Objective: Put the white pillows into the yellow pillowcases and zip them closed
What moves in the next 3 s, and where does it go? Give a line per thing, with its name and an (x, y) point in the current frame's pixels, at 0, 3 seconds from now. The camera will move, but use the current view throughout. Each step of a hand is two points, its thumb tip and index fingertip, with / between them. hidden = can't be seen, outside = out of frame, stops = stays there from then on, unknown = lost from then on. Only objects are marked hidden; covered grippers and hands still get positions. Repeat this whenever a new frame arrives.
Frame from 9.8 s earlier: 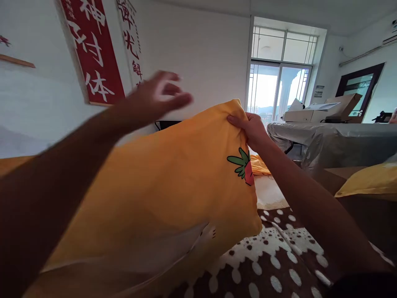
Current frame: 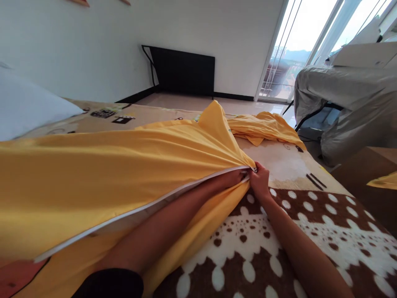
yellow pillowcase with carrot print: (133, 178) (116, 182)
white pillow: (127, 222) (136, 203)
left hand: (246, 173)/(252, 174) (244, 191)/(246, 187)

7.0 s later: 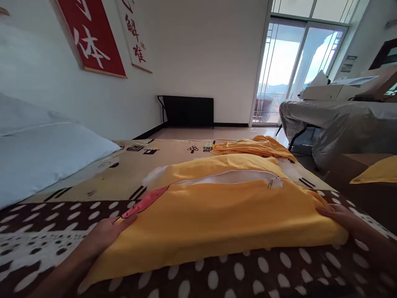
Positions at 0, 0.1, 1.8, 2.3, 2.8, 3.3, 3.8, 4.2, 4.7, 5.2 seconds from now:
yellow pillowcase with carrot print: (220, 211) (218, 213) (218, 192) (222, 177) (223, 191) (227, 203) (222, 200) (218, 208) (220, 205) (225, 209)
white pillow: (223, 178) (224, 178) (217, 208) (222, 184) (225, 184) (227, 178) stops

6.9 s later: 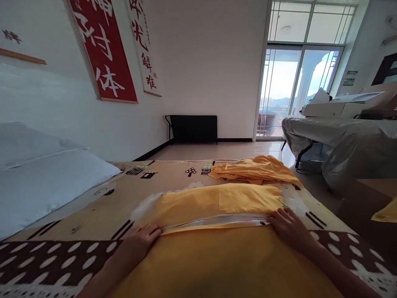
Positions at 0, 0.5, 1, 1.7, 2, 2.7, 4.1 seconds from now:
yellow pillowcase with carrot print: (217, 244) (221, 241) (219, 233) (220, 235) (219, 236) (216, 234) (215, 231)
left hand: (151, 236)/(161, 235) (197, 235)/(205, 233) (268, 219)/(272, 220) (269, 215)/(268, 219) (271, 216)/(269, 219) (268, 220)/(270, 218) (254, 220)/(254, 219)
right hand: (274, 221)/(271, 223) (275, 208)/(284, 221) (272, 219)/(282, 228) (275, 218)/(278, 225) (277, 221)/(278, 226) (278, 219)/(277, 220) (261, 219)/(262, 222)

